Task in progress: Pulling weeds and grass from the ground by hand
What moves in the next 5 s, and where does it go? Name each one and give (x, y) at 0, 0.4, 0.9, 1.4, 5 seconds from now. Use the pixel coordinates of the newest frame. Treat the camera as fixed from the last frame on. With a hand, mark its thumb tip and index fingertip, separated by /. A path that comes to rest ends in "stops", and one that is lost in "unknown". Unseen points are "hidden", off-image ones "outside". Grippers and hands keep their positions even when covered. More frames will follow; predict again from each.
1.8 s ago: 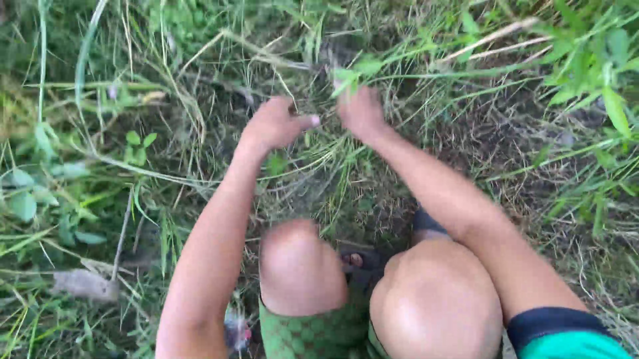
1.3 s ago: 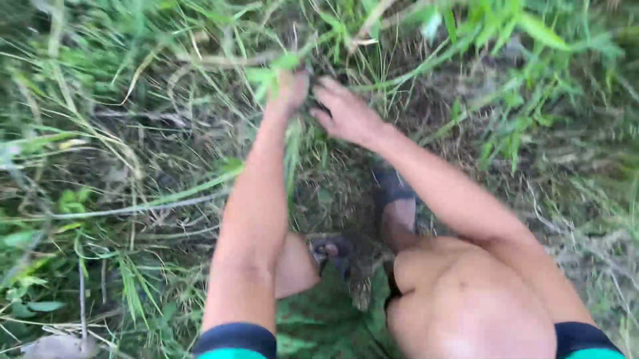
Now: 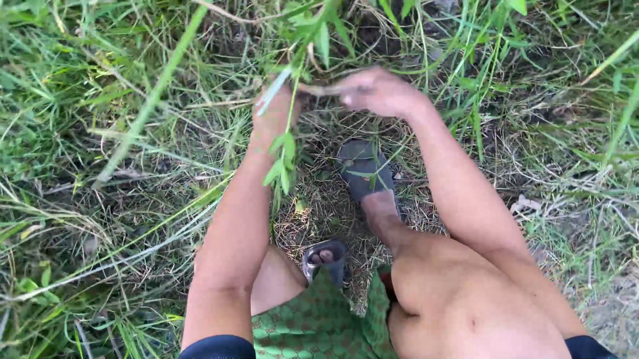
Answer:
bunch of long grass with roots: (265, 115) (312, 101) (229, 80) (196, 114) (306, 77)
left hand: (292, 93)/(290, 90) (332, 97)/(326, 85) (219, 64)/(204, 35) (205, 130)/(199, 87) (345, 48)/(333, 47)
right hand: (344, 98)/(337, 88) (421, 53)/(419, 38) unknown

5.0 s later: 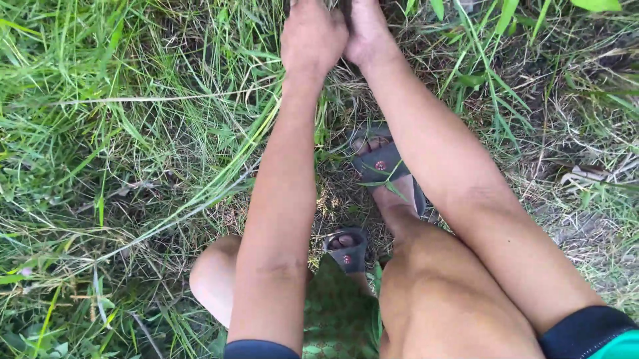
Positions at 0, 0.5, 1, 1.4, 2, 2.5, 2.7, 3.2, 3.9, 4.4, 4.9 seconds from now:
bunch of long grass with roots: (295, 55) (308, 45) (314, 22) (310, 22) (332, 21) (335, 20) (336, 24) (341, 20) (309, 21) outside outside
left hand: (337, 10)/(322, 9) (339, 2)/(313, 6) outside outside (341, 21)/(328, 16) (345, 27)/(335, 26) (354, 33)/(339, 26) (351, 44)/(350, 44) outside outside outside

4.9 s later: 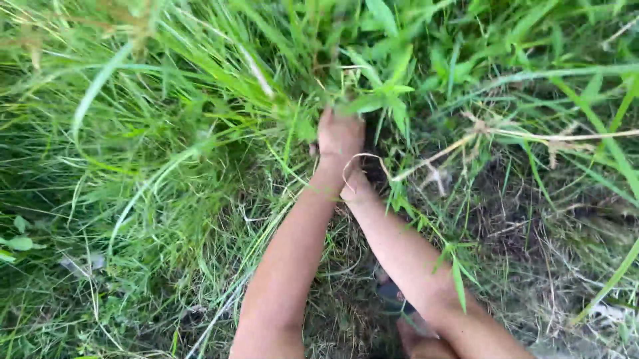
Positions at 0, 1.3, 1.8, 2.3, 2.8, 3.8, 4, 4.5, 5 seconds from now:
bunch of long grass with roots: (324, 155) (312, 202) (323, 220) (333, 206) (328, 209) (343, 210) (346, 213) (354, 218) (349, 190)
left hand: (352, 123)/(350, 111) (263, 213)/(258, 202) (347, 266)/(347, 239) (297, 157)/(293, 154) (280, 201)/(287, 181) (301, 168)/(275, 151) (259, 165)/(259, 156) (375, 215)/(358, 186) (360, 175)/(345, 169)
right hand: (352, 135)/(334, 126) (322, 170)/(326, 161) (338, 158)/(331, 159) (333, 169)/(336, 166) (331, 171)/(323, 172) (340, 181)/(329, 182) (341, 183)/(333, 186) (353, 191)/(339, 190) (339, 189)/(338, 190)

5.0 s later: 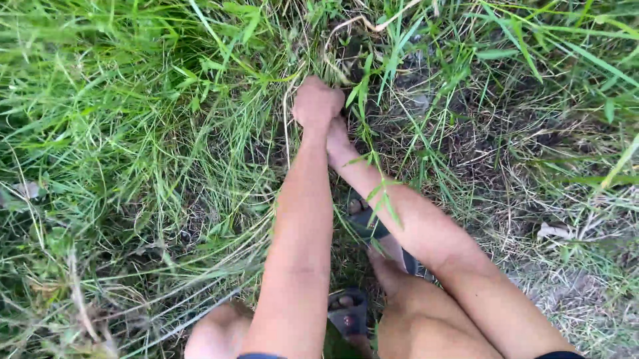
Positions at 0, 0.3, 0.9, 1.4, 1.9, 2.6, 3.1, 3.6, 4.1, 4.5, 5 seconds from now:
bunch of long grass with roots: (321, 115) (331, 104) (339, 131) (331, 133) (322, 148) (324, 147) (245, 235) outside outside outside hidden
left hand: (333, 96)/(318, 90) (344, 81)/(328, 78) (348, 91)/(346, 97) (340, 101)/(329, 109) (358, 105)/(348, 114) (344, 127)/(336, 138) outside/(200, 338) unknown
right hand: (311, 114)/(310, 116) (326, 114)/(321, 114) (338, 109)/(328, 123) (338, 123)/(329, 134) (342, 149)/(334, 158) (332, 155)/(319, 161) outside unknown

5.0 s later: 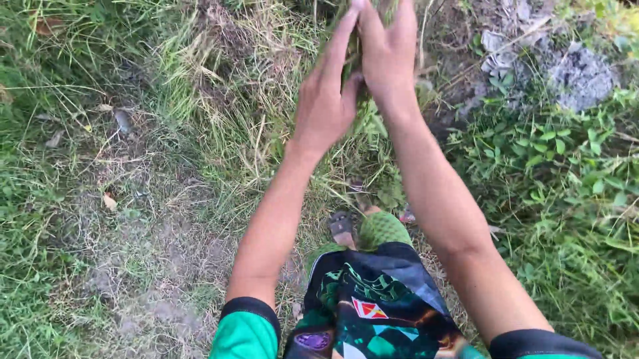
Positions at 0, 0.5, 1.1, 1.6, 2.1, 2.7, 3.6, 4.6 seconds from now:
bunch of long grass with roots: (364, 65) (280, 67) (288, 94) (288, 94) (288, 94) (288, 94) hidden hidden
left hand: (355, 80)/(340, 22) (295, 54)/(292, 28) (314, 85)/(297, 68) (247, 250)/(227, 226) outside/(198, 358) outside outside outside
right hand: (362, 9)/(372, 1) (320, 55)/(325, 49) (319, 81)/(298, 83) (236, 215)/(221, 216) (206, 327)/(196, 327) outside outside outside

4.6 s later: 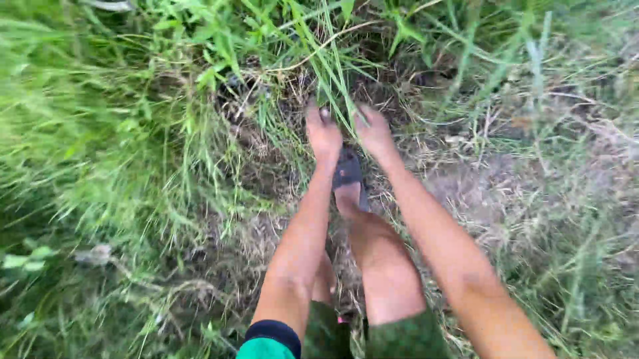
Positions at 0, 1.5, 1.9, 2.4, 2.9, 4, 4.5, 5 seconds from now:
small bunch of leafy weeds: hidden (336, 117) (315, 119) (277, 121) (266, 97) (308, 105) (358, 119) (362, 86)
left hand: (325, 111)/(315, 95) (342, 102)/(348, 107) (316, 120)/(318, 124) (281, 113)/(284, 116) (273, 110)/(261, 89) (314, 110)/(307, 102) (368, 119)/(370, 113) (371, 97)/(365, 77)
right hand: (355, 113)/(354, 108) (339, 130)/(329, 128) (348, 103)/(338, 99) (300, 133)/(292, 121) (308, 80)/(306, 67) (323, 114)/(324, 115) (375, 129)/(380, 122) (381, 84)/(378, 76)

